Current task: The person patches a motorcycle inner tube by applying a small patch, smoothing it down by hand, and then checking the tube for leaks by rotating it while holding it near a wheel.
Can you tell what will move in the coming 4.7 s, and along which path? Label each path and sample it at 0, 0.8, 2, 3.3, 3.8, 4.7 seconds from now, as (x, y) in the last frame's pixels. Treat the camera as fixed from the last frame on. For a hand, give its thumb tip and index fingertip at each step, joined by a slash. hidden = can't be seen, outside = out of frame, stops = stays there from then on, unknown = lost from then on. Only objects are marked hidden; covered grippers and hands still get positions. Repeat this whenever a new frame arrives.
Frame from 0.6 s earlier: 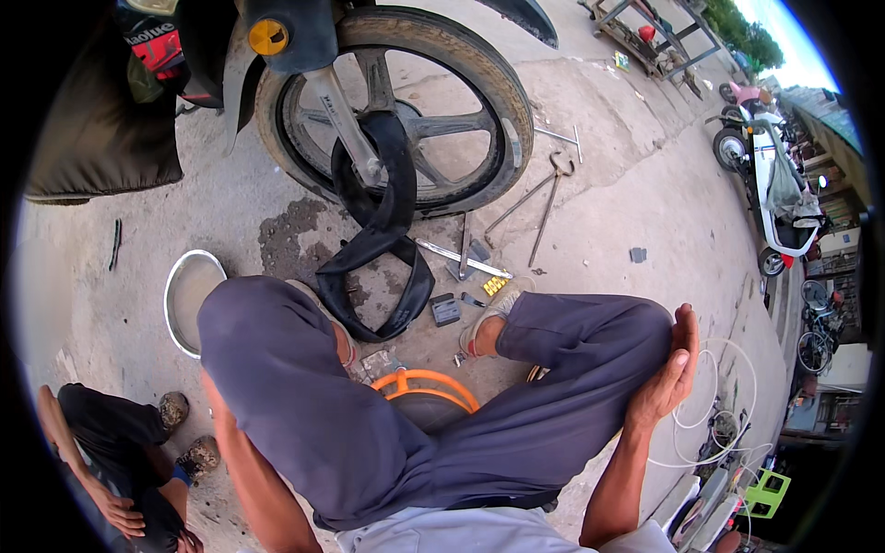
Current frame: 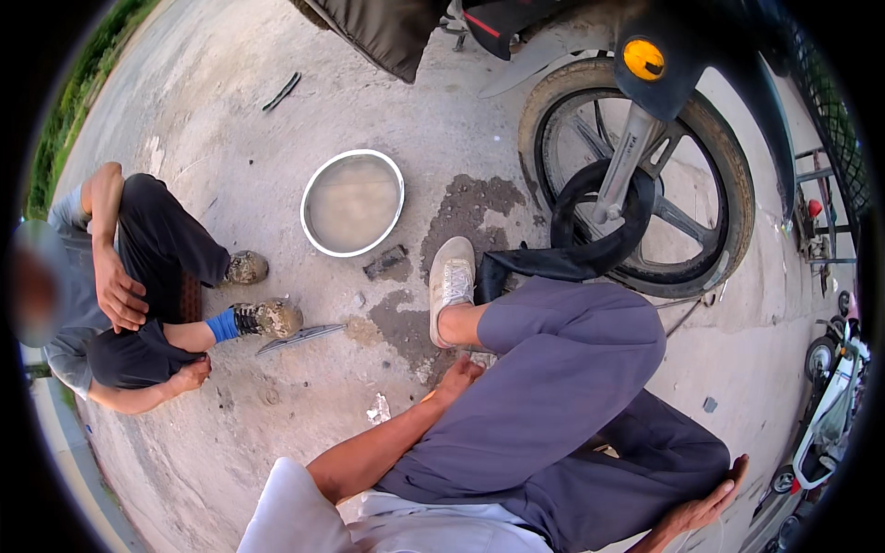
long flat metal hand tool: (303, 336) (303, 336) (303, 336) (303, 336) (304, 345) (345, 324)
left hand: (474, 358)/(472, 355) (422, 334)/(425, 320) (585, 469)/(583, 455) (337, 348)/(335, 329) (335, 349)/(336, 345) (361, 322)/(354, 315)
right hand: (735, 484)/(746, 461) (681, 507)/(681, 505) unknown

